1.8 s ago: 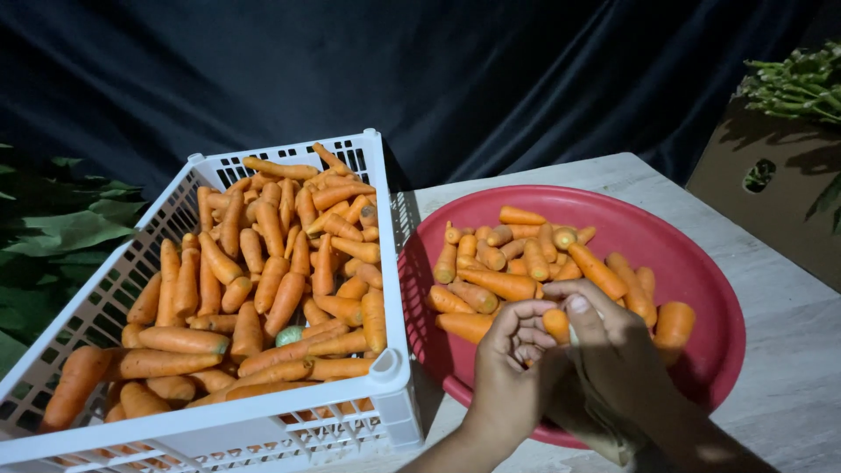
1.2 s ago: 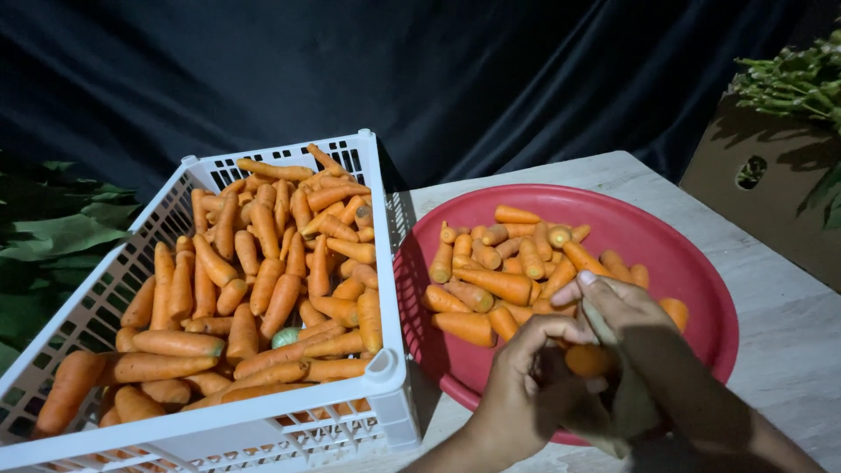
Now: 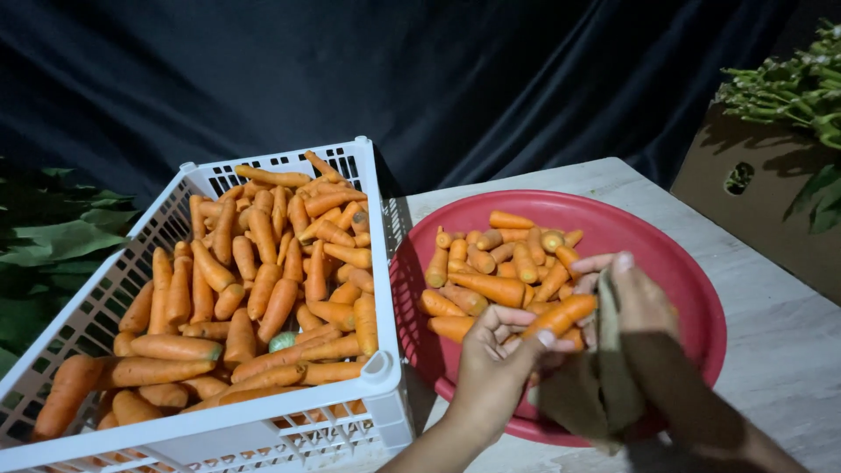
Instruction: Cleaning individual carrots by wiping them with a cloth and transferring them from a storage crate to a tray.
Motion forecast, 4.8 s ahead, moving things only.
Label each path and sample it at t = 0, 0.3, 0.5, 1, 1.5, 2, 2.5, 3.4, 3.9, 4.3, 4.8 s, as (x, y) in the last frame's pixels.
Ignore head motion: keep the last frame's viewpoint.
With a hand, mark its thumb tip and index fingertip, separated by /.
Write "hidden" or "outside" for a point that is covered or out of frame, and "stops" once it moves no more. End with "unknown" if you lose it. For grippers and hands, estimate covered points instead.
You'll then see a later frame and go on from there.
olive-green cloth: (598, 381) (606, 389) (604, 388) (601, 389) (604, 389) (602, 394) (589, 392) (584, 409) (593, 409) (614, 390) (612, 386)
small carrot: (559, 319) (564, 337) (568, 332) (563, 329) (558, 328) (575, 331) (570, 305) (540, 316) (553, 336) (573, 338) (550, 306)
left hand: (550, 328)/(532, 323) (566, 355)/(547, 332) (552, 327)/(565, 339) (541, 319)/(562, 330) (534, 316)/(556, 319) (587, 371)/(565, 337) (558, 339)/(560, 323) (555, 345)/(538, 334) (558, 336)/(537, 325) (572, 340)/(548, 342) (528, 311)/(528, 312)
right hand: (628, 252)/(577, 271) (589, 272)/(573, 290) (589, 266)/(570, 283) (595, 274)/(566, 287) (605, 262)/(559, 281) (592, 274)/(570, 312) (555, 302)/(545, 286) (557, 304)/(528, 304) (569, 291)/(551, 323) (603, 259)/(573, 302) (613, 252)/(581, 291)

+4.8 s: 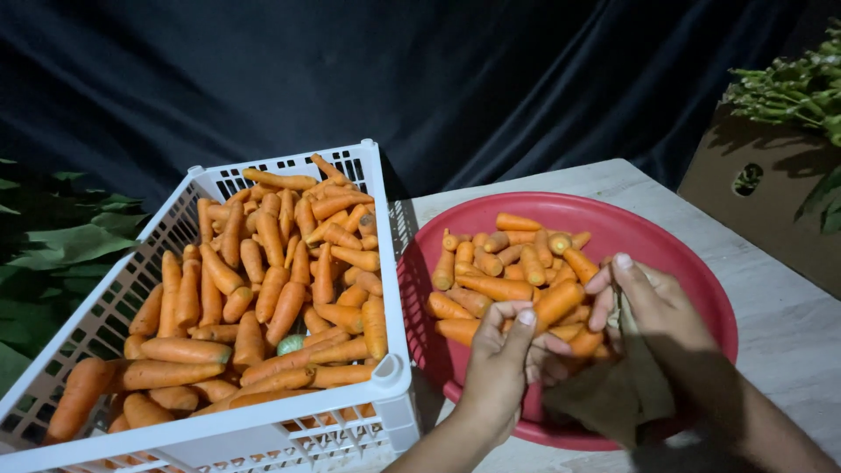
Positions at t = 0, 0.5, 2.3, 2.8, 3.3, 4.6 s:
olive-green cloth: (618, 388) (620, 390) hidden hidden hidden (627, 402)
thick tapered carrot: (78, 397) (78, 397) hidden hidden (348, 333) (596, 342)
left hand: (532, 312)/(533, 314) (544, 336)/(524, 290) (148, 347)/(114, 335) (124, 353)/(123, 319) (400, 327)/(374, 290) (601, 379)/(598, 347)
right hand: (618, 254)/(586, 292) (597, 270)/(572, 273) unknown

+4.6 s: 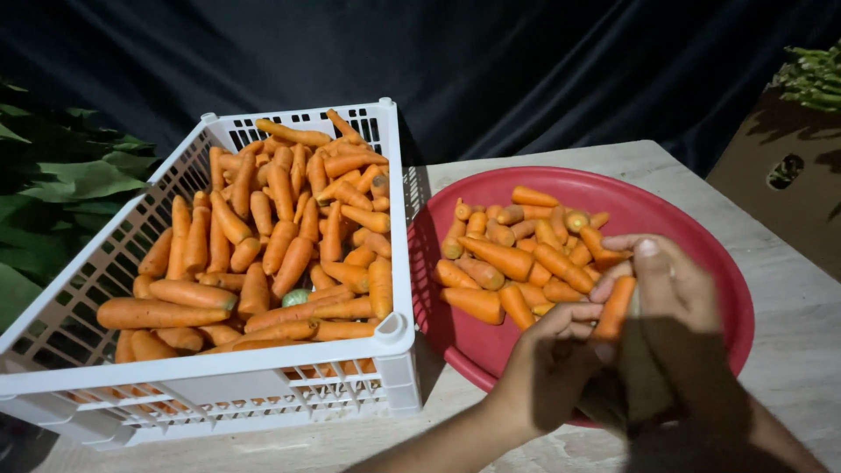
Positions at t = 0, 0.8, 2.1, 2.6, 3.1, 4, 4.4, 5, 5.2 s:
olive-green cloth: (636, 374) (636, 378) (641, 383) (615, 406) (629, 389) (635, 385) (622, 396) (628, 384) (621, 393)
thick tapered carrot: (614, 311) (611, 319) (606, 320) (584, 295) (597, 315) (600, 322) (592, 310) (590, 314) (589, 307)
left hand: (611, 351)/(611, 320) (615, 354)/(629, 321) (601, 347)/(621, 307) (590, 327)/(592, 301) (593, 331)/(605, 297) (595, 350)/(607, 313) (592, 343)/(595, 305) (580, 320)/(580, 314) (606, 334)/(590, 311)
right hand: (641, 244)/(600, 252) (623, 249)/(579, 247) (599, 270)/(560, 256) (588, 274)/(565, 237) (616, 250)/(568, 247) (606, 253)/(558, 265) (603, 257)/(557, 261) (621, 248)/(563, 259) (611, 256)/(561, 256)

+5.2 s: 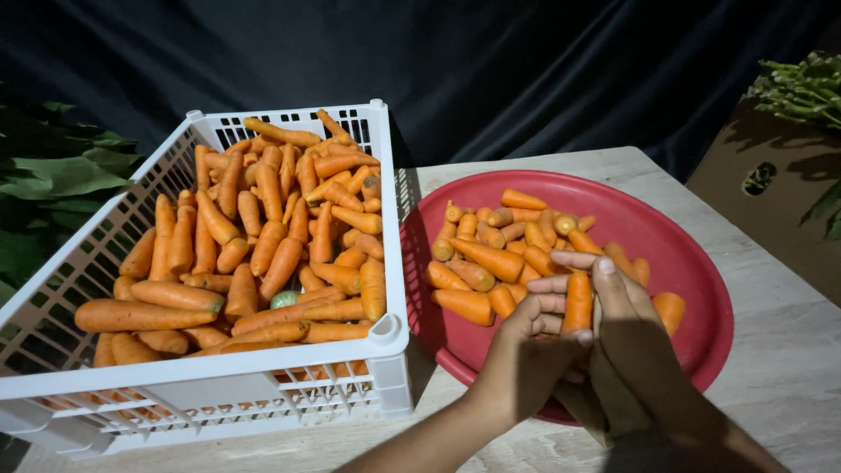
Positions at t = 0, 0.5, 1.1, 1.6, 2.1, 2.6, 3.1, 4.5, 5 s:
olive-green cloth: (610, 392) (617, 387) (611, 384) (625, 390) (611, 397) (612, 395) (623, 380) (612, 391) (624, 391)
thick tapered carrot: (578, 307) (587, 316) (573, 305) (598, 325) (575, 317) (576, 309) (589, 318) (572, 310) (596, 340)
left hand: (594, 334)/(579, 312) (591, 340)/(593, 305) (587, 332)/(579, 314) (588, 352)/(606, 337) (580, 343)/(588, 333) (594, 336)/(592, 312) (591, 343)/(605, 311) (585, 338)/(579, 308) (582, 354)/(608, 326)
right hand: (601, 257)/(552, 258) (599, 250)/(547, 271) (611, 253)/(552, 257) (598, 254)/(547, 278) (568, 277)/(546, 257) (585, 263)/(547, 255) (597, 260)/(551, 257) (602, 259)/(557, 248) (592, 261)/(553, 260)

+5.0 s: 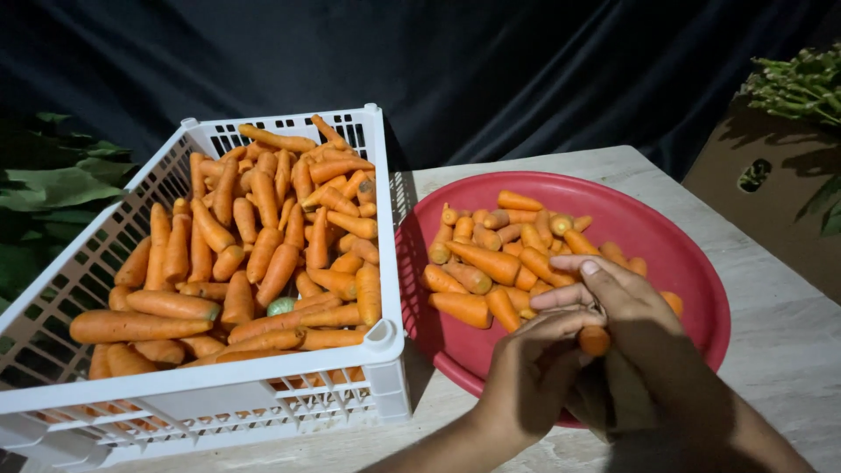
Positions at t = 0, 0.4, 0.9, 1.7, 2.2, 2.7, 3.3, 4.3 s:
olive-green cloth: (623, 392) (611, 395) (613, 396) (598, 393) (598, 361) (606, 369) (589, 385) (602, 377)
thick tapered carrot: (594, 340) (559, 318) (568, 334) (547, 323) (558, 313) (579, 315) (567, 305) (577, 303)
left hand: (580, 355)/(606, 327) (571, 330)/(561, 297) (587, 352)/(575, 319) (568, 328)/(543, 313) (557, 319)/(537, 312) (586, 339)/(565, 318) (572, 319)/(560, 309) (581, 330)/(569, 307)
right hand: (588, 261)/(550, 261) (594, 264)/(558, 253) (594, 264)/(567, 277) (562, 286)/(543, 268) (608, 250)/(571, 242) (617, 250)/(591, 238) (572, 278)/(559, 247) (592, 264)/(565, 251)

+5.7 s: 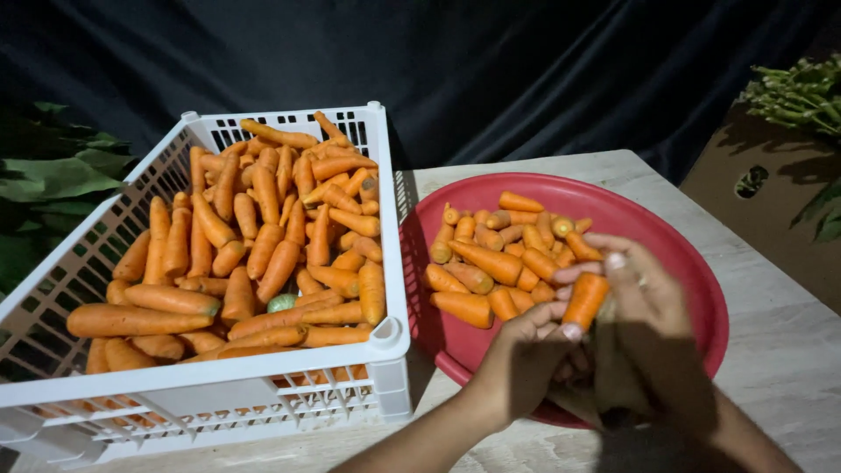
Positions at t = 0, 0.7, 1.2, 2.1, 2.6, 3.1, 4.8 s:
olive-green cloth: (611, 374) (605, 378) (620, 402) (617, 399) (593, 420) (596, 402) hidden
thick tapered carrot: (583, 304) (567, 303) (578, 323) (576, 306) (550, 279) (535, 253) hidden
left hand: (578, 326)/(589, 318) (572, 312)/(566, 290) (569, 337)/(580, 300) (575, 323)/(571, 295) (546, 286)/(539, 267) (515, 257)/(511, 241) (133, 305)/(133, 299)
right hand: (607, 261)/(575, 248) (611, 264)/(570, 239) (586, 272)/(545, 277) (652, 249)/(548, 254) (550, 309)/(530, 283) (565, 329)/(536, 281) unknown

